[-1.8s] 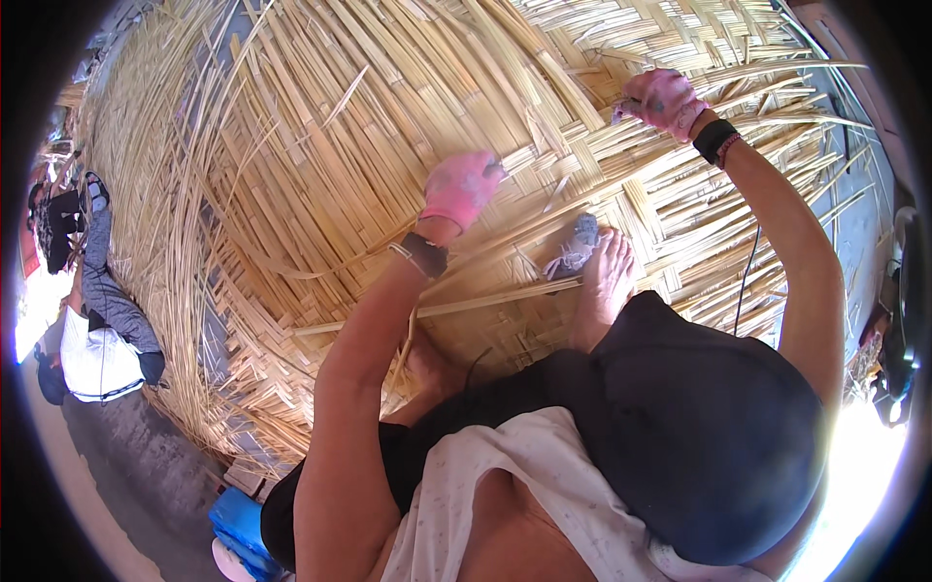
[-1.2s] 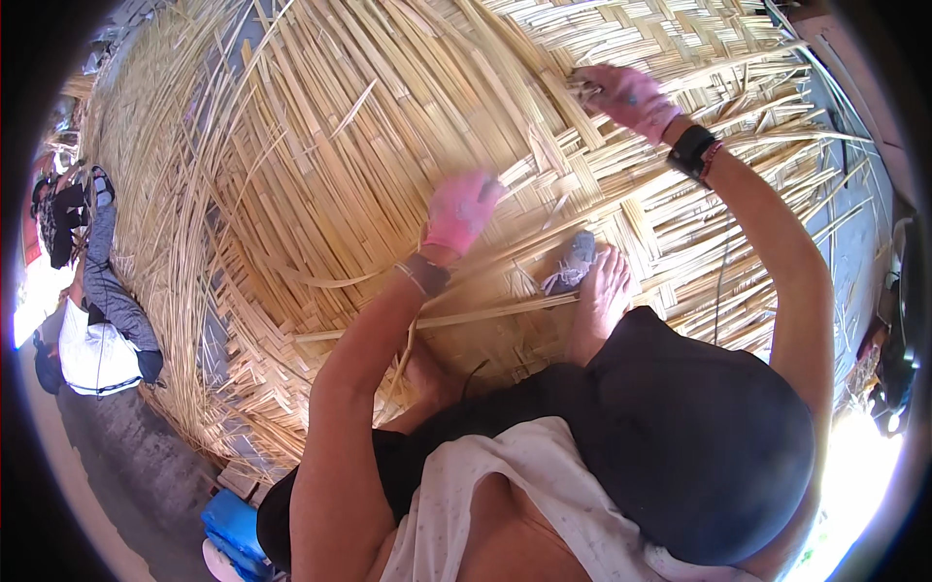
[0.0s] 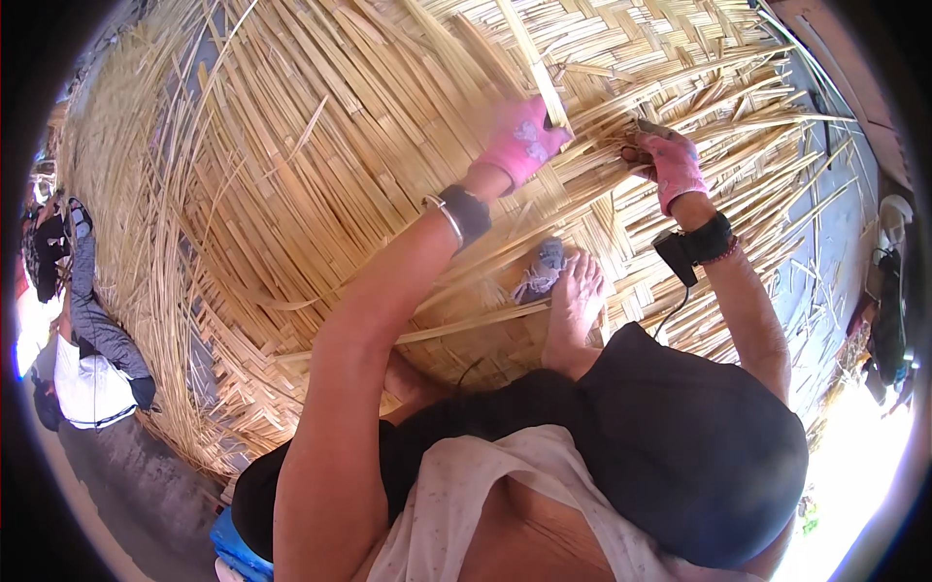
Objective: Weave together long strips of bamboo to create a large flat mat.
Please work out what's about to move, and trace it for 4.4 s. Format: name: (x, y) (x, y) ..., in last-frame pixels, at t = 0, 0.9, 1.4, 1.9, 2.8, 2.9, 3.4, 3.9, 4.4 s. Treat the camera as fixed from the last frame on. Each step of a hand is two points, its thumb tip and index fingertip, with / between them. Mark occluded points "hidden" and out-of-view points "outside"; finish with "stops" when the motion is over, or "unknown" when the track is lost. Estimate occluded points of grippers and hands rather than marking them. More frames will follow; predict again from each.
long pale bamboo strip: hidden hidden hidden (604, 76) (335, 242) (304, 292) (270, 219) (653, 15) hidden
small metal weaving knife: (635, 141) (601, 119) (583, 122) (615, 135) (606, 98) (572, 81) (588, 102) (575, 122) (580, 112)
left hand: (563, 129)/(559, 112) (574, 132)/(569, 131) (560, 116)/(553, 100) (569, 131)/(560, 133) (560, 162)/(562, 152) (553, 170)/(555, 160) (547, 154)/(547, 142) (564, 137)/(557, 136) (545, 115)/(550, 123)
right hand: (640, 134)/(634, 124) (598, 122)/(597, 109) (590, 133)/(587, 115) (612, 149)/(617, 131) (609, 100)/(601, 92) (566, 94)/(566, 91) (598, 118)/(590, 100) (585, 129)/(582, 106) (588, 123)/(583, 100)

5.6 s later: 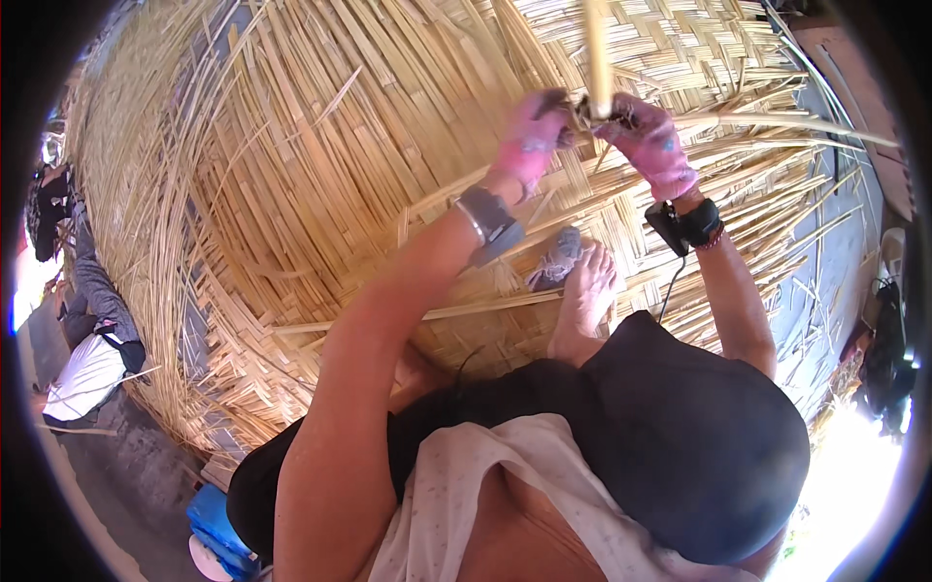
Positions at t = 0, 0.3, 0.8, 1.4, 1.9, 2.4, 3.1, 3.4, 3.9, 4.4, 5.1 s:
narrow bamboo strip: hidden hidden hidden (602, 45) (660, 60) (663, 43) stops
bent bamboo strip: hidden hidden hidden (526, 98) (541, 83) (543, 80) (525, 70) (525, 68) (526, 69) (523, 67) (420, 67)
small metal weaving knife: (584, 113) (609, 128) (591, 79) (596, 83) (588, 92) (582, 99) (562, 94) (575, 93) (578, 96) (572, 106) (573, 106)
left hand: (569, 113)/(570, 105) (497, 137)/(492, 123) (514, 173)/(496, 170) (479, 153)/(464, 157) (494, 163)/(472, 167) (492, 163)/(471, 170) (488, 161)/(472, 166) (488, 160)/(472, 165) (490, 157)/(472, 164) (488, 157)/(472, 167) (421, 124)/(418, 133)
right hand: (598, 123)/(595, 100) (613, 129)/(614, 120) (590, 96)/(586, 70) (594, 91)/(603, 86) (649, 99)/(656, 94) (587, 101)/(586, 84) (558, 92)/(570, 94) (569, 95)/(579, 91) (582, 94)/(585, 93) (583, 105)/(584, 101) (584, 107)/(582, 99)

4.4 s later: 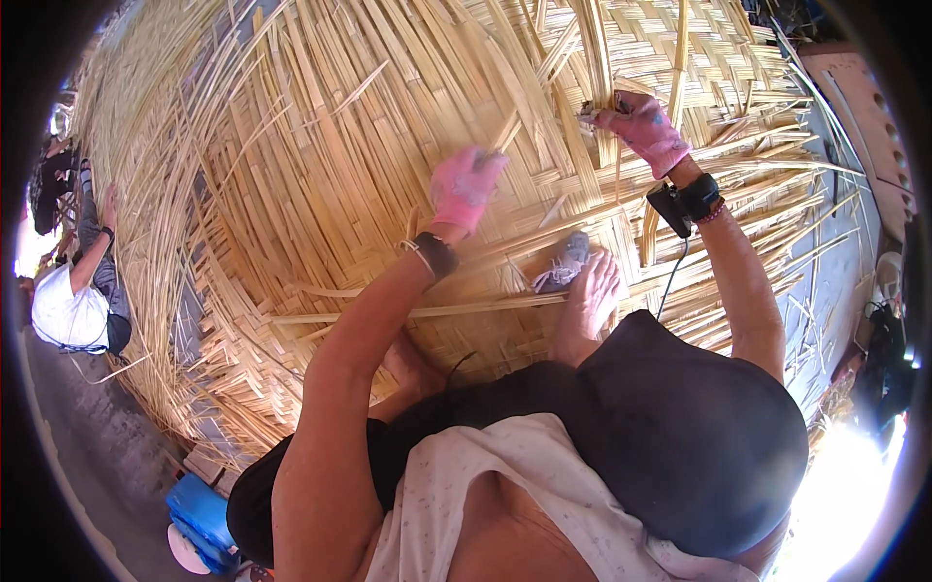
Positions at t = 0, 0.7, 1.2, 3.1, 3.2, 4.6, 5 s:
bent bamboo strip: (542, 76) (443, 67) (361, 207) (370, 264) (370, 264) hidden hidden
flat bamboo strip: hidden hidden hidden (490, 111) (492, 113) (565, 117) (559, 135)
small metal weaving knife: (587, 116) (588, 116) (587, 119) (526, 100) (526, 99) hidden hidden
left hand: (504, 159)/(487, 168) (440, 122)/(437, 131) (245, 144)/(260, 143) (491, 139)/(477, 121) (495, 143)/(481, 120) (463, 156)/(465, 157) (445, 185)/(442, 188)
right hand: (598, 116)/(599, 113) (599, 118)/(597, 111) (588, 111)/(590, 103) (538, 94)/(530, 91) (538, 96)/(530, 93) (615, 105)/(599, 88) (589, 121)/(588, 115)

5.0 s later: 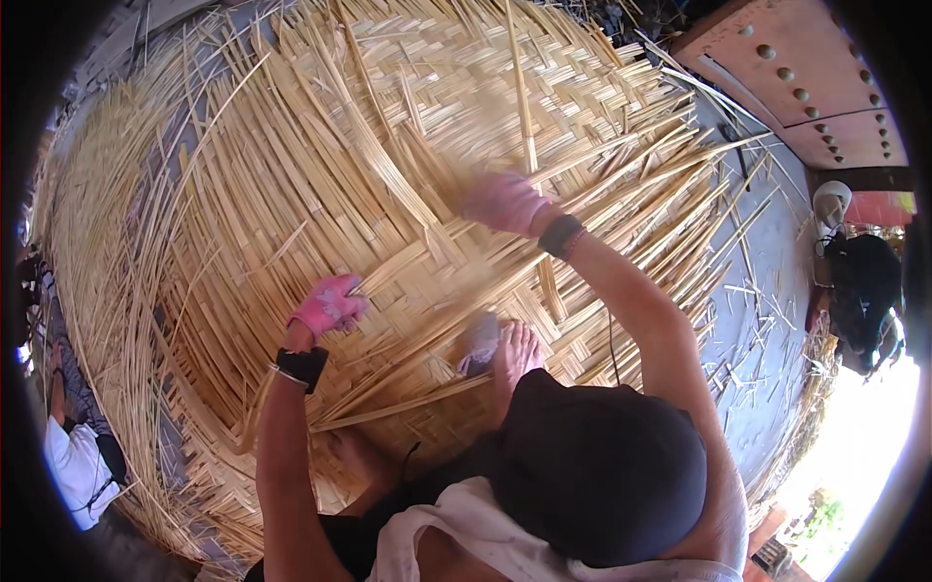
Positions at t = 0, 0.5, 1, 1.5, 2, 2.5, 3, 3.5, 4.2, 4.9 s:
flat bamboo strip: (451, 228) (456, 249) (378, 306) hidden hidden hidden hidden hidden hidden hidden
long curved bamboo strip: hidden hidden hidden hidden hidden hidden (159, 352) (107, 334) (210, 393) (301, 193)
small metal weaving knife: hidden (493, 221) (408, 269) (418, 271) (427, 273) hidden hidden hidden hidden (426, 251)
left hand: (363, 300)/(362, 302) (417, 287)/(405, 288) (342, 361)/(324, 361) (251, 470)/(245, 469) (200, 466)/(191, 459) (254, 491)/(251, 485) (170, 372)/(178, 379) (107, 331)/(111, 327) (223, 433)/(212, 414) (351, 223)/(350, 224)
right hand: (477, 206)/(476, 200) (491, 227)/(497, 217) (424, 280)/(406, 270) (428, 279)/(425, 276) (427, 282)/(428, 272) (433, 274)/(433, 266) (458, 274)/(459, 263) (463, 270)/(447, 259) (421, 266)/(436, 262) (421, 244)/(424, 247)

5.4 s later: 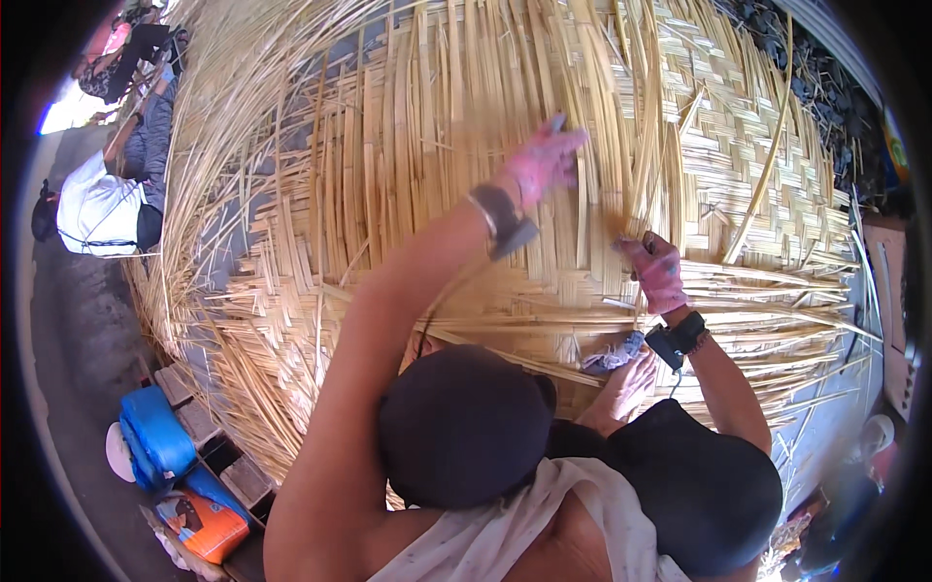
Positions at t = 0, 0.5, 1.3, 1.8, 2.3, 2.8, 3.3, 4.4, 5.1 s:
long curved bamboo strip: (556, 95) (488, 126) (386, 185) (496, 268) (467, 277) hidden hidden hidden hidden
small metal weaving knife: (623, 246) hidden hidden (613, 256) (528, 269) (589, 220) hidden hidden (562, 267)
left hand: (586, 149)/(588, 136) (605, 227)/(604, 195) (504, 231)/(512, 218) (498, 267)/(501, 252) (452, 291)/(459, 273) (503, 197)/(501, 196) (526, 190)/(529, 176) (458, 255)/(464, 244) (332, 287)/(346, 269)
right hand: (626, 241)/(628, 256) (613, 236)/(620, 240) (618, 251)/(613, 228) (626, 275)/(619, 268) (528, 275)/(531, 268) (591, 223)/(588, 211) (588, 235)/(582, 216) (549, 299)/(552, 255) (582, 296)/(559, 269)

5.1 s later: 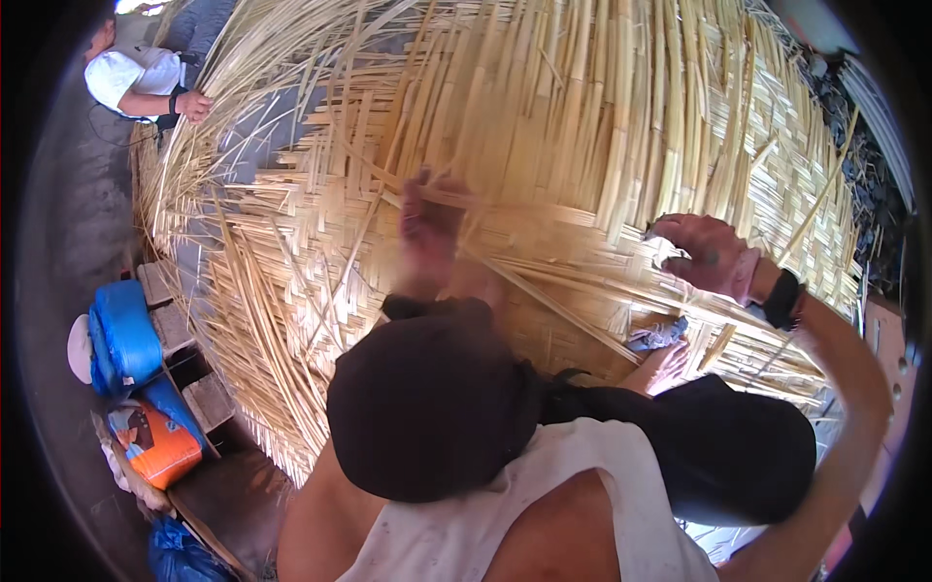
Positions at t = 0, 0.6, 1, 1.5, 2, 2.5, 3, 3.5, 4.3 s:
long flexible bamboo strip: hidden hidden hidden hidden outside (536, 67) (492, 205) (384, 196) (426, 178)
small metal weaving knife: (652, 236) (604, 164) (600, 183) (604, 194) (591, 195) (579, 195) (567, 196) (576, 197) (588, 199)
left hand: (413, 189)/(434, 175) (471, 152)/(480, 143) (578, 159)/(575, 143) (591, 171)/(580, 158) (591, 198)/(587, 192) (482, 196)/(493, 167) (436, 198)/(459, 188) (484, 198)/(491, 179) (518, 204)/(513, 186)
right hand: (664, 266)/(648, 237) (599, 167)/(593, 164) (614, 174)/(606, 179) (616, 185)/(609, 189) (627, 160)/(619, 160) (612, 197)/(617, 194) (571, 194)/(573, 190) (641, 216)/(641, 215) (592, 209)/(589, 202)

